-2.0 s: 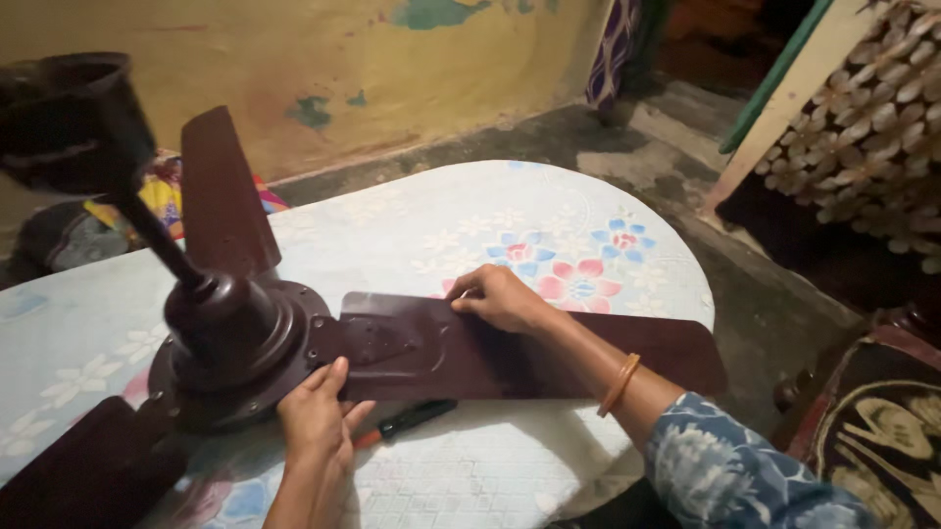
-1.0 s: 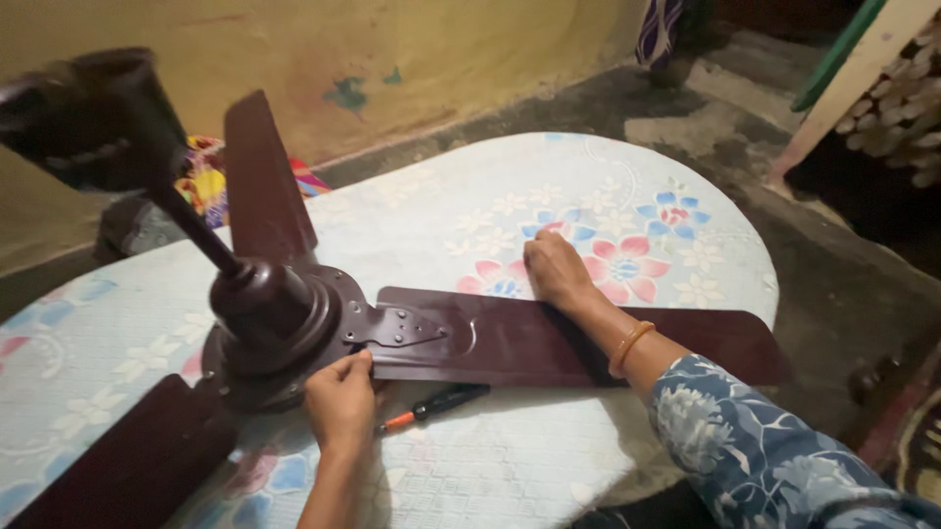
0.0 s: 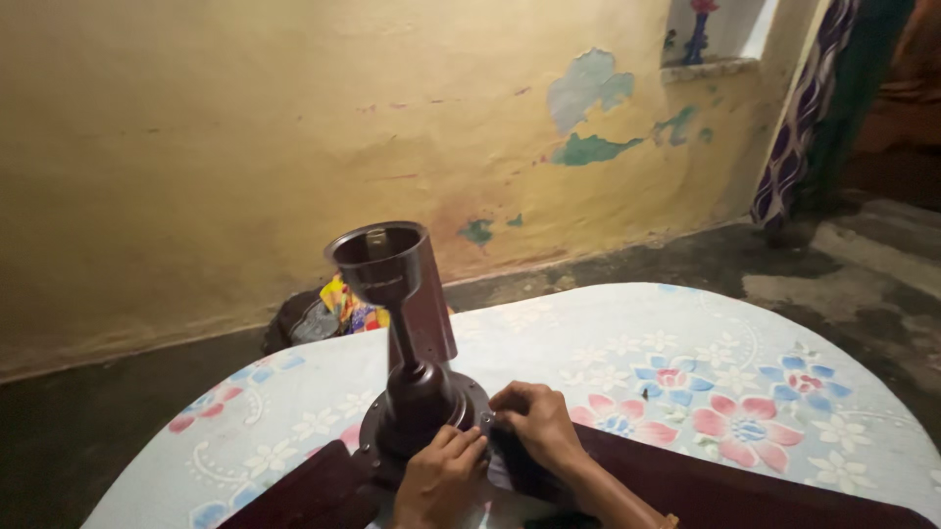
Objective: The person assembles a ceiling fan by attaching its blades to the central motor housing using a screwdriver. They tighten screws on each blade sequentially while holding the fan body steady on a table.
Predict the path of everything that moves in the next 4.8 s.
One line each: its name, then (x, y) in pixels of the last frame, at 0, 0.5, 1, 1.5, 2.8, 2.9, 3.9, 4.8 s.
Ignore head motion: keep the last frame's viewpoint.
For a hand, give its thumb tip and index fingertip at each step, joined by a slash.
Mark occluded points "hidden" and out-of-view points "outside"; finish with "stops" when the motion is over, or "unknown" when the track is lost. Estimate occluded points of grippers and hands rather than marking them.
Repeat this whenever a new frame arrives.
maroon fan blade: (676, 488) (708, 506) (702, 505) (712, 502) (703, 499) stops
left hand: (482, 467)/(480, 439) (485, 446)/(476, 452) (491, 459)/(487, 447) stops
right hand: (499, 415)/(496, 404) (497, 412)/(487, 408) (494, 423)/(488, 414) (492, 420)/(491, 418) (492, 418)/(496, 415) (491, 420)/(496, 417) (489, 435)/(490, 419) (491, 420)/(499, 419)

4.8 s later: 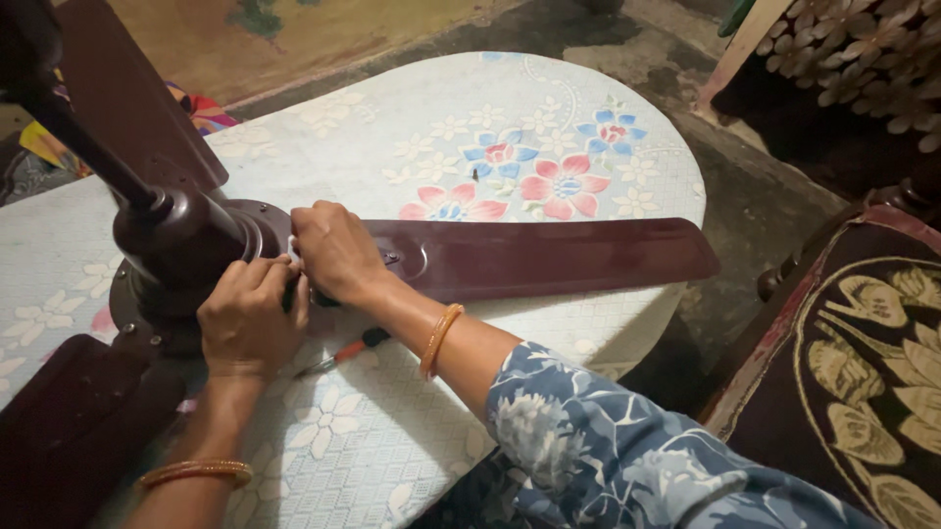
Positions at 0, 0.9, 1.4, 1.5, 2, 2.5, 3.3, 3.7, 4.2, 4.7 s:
maroon fan blade: (522, 256) (513, 242) (516, 234) (516, 232) (537, 226) (522, 225) (525, 246) (514, 247) (489, 252) (515, 260)
left hand: (302, 277)/(293, 266) (292, 272)/(278, 266) (259, 234)/(265, 242) (267, 238)/(271, 239) (262, 233)/(269, 240) (256, 253)/(277, 254) (266, 248)/(278, 251) (252, 279)/(239, 260) (334, 286)/(333, 280) (324, 280)/(322, 264)
right hand: (295, 240)/(306, 237) (366, 212)/(385, 215) (358, 207)/(377, 215) (358, 206)/(378, 214) (363, 207)/(380, 213) (363, 214)/(381, 220) (366, 221)/(383, 228) (363, 217)/(373, 217) (279, 246)/(273, 246) (282, 247)/(281, 248)

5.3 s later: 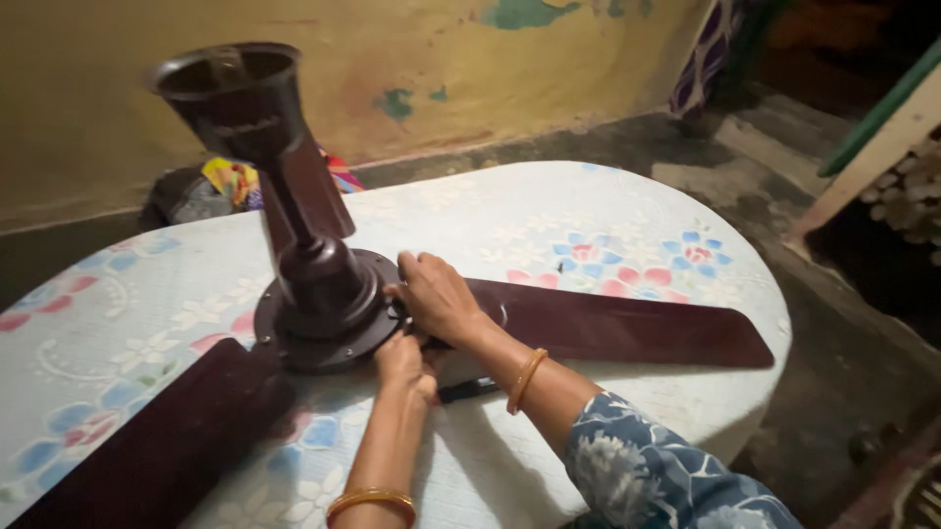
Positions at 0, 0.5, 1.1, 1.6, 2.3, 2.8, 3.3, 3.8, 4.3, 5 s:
black and orange screwdriver: (450, 392) (450, 392) (450, 392) (450, 392) (464, 343) (432, 232) (407, 232) (394, 234) (401, 234) (410, 252)
left hand: (423, 322)/(422, 308) (415, 327)/(419, 317) (423, 331)/(421, 312) (407, 338)/(415, 335) (386, 302)/(386, 289) (407, 338)/(398, 300) (405, 335)/(397, 303) (402, 334)/(394, 304) (399, 327)/(394, 301) (400, 336)/(395, 309)
right hand: (391, 287)/(403, 276) (400, 293)/(409, 288) (400, 297)/(408, 287) (444, 349)/(451, 333) (493, 336)/(487, 318) (447, 218)/(455, 193) (417, 220)/(420, 191) (400, 216)/(405, 191) (403, 198)/(410, 186) (409, 221)/(409, 204)

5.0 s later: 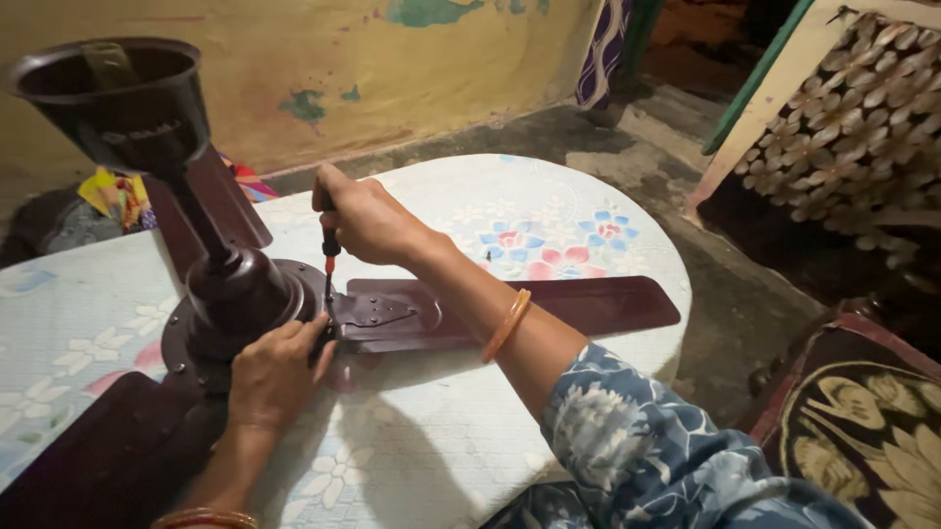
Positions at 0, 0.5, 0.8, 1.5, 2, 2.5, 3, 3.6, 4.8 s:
left hand: (332, 343)/(324, 314) (324, 355)/(341, 312) (314, 355)/(335, 316) (318, 343)/(339, 316) (317, 351)/(334, 326) (324, 346)/(336, 324) (265, 136)/(249, 116) (180, 129)/(163, 85) (196, 128)/(133, 37)
right hand: (326, 217)/(324, 199) (329, 221)/(319, 185) (317, 206)/(337, 189) (294, 216)/(312, 196) (321, 216)/(304, 194) (304, 210)/(301, 183) (303, 207)/(298, 180) (299, 211)/(293, 181) (312, 226)/(310, 214)

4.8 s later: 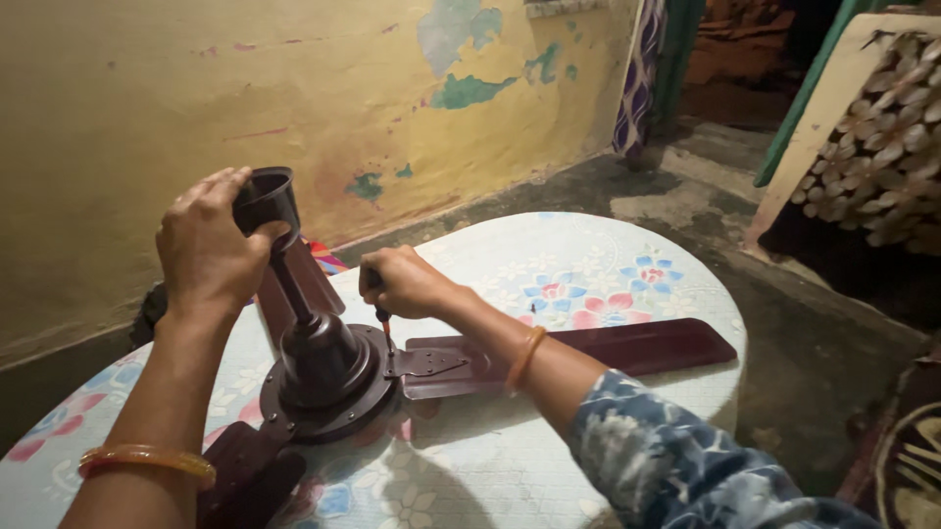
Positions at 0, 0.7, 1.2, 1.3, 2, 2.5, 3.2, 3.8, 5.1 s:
black and orange screwdriver: (382, 316) (384, 316) (386, 321) (383, 320) (380, 321) (365, 281) (350, 281) (358, 278) (384, 330)
left hand: (285, 230)/(246, 172) (286, 232)/(249, 174) (283, 231)/(244, 180) (283, 230)/(243, 179) (273, 237)/(245, 188) (274, 245)/(257, 217) (279, 244)/(263, 201) (278, 248)/(248, 193) (277, 242)/(247, 186)
right hand: (371, 296)/(369, 286) (366, 286)/(372, 282) (372, 284)/(361, 258) (370, 288)/(358, 265) (353, 283)/(350, 268) (347, 290)/(367, 268) (339, 292)/(355, 272) (346, 290)/(365, 276) (366, 293)/(360, 274)

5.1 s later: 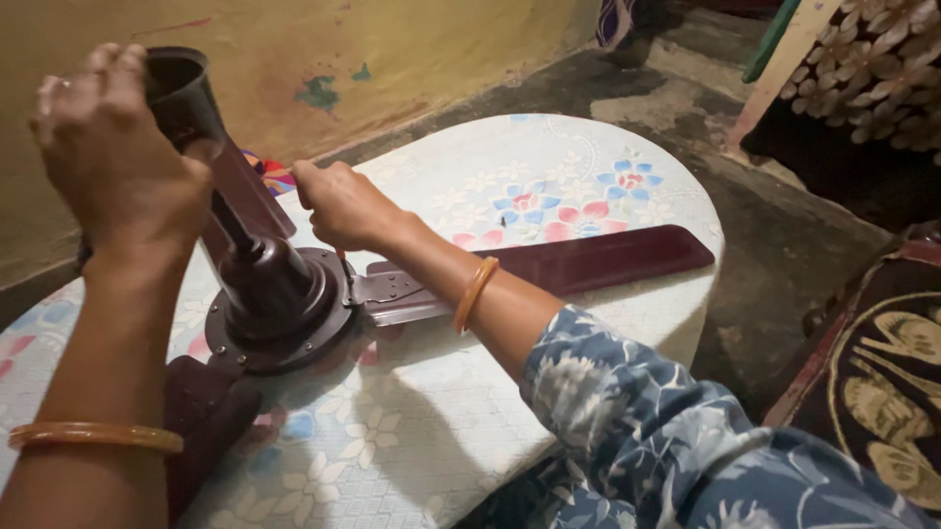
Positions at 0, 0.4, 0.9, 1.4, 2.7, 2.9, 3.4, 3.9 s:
black and orange screwdriver: (340, 251) (336, 248) (332, 252) (321, 241) (337, 234) (320, 195) (343, 256) (300, 195)
left hand: (191, 149)/(133, 73) (200, 139)/(132, 58) (203, 143)/(131, 51) (205, 141)/(133, 49) (209, 149)/(158, 60) (219, 147)/(153, 61) (213, 147)/(137, 51) (213, 152)/(141, 60)
right hand: (315, 211)/(305, 188) (312, 212)/(318, 185) (315, 211)/(320, 185) (297, 224)/(298, 202) (312, 208)/(329, 174) (305, 203)/(325, 176) (335, 216)/(308, 186) (293, 212)/(300, 192)

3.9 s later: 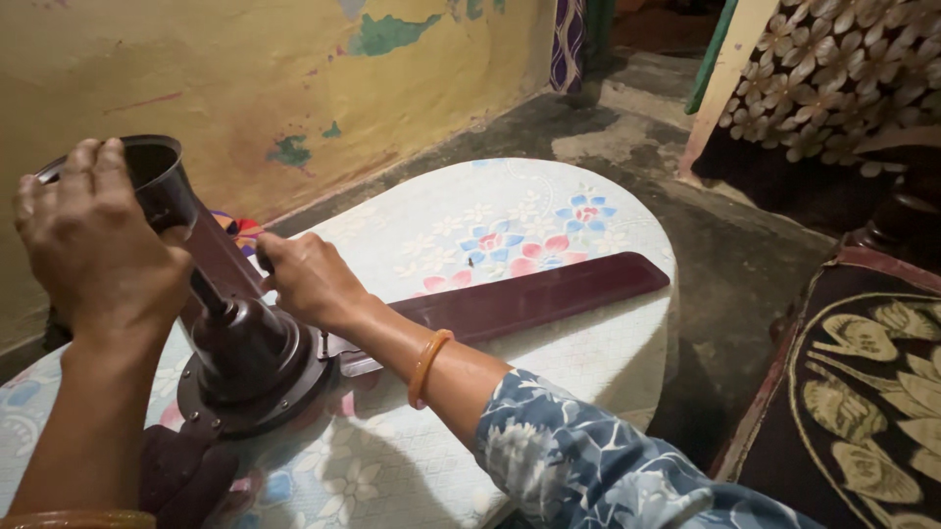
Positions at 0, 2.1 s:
right hand: (263, 280)/(269, 260) (279, 255)/(264, 231)

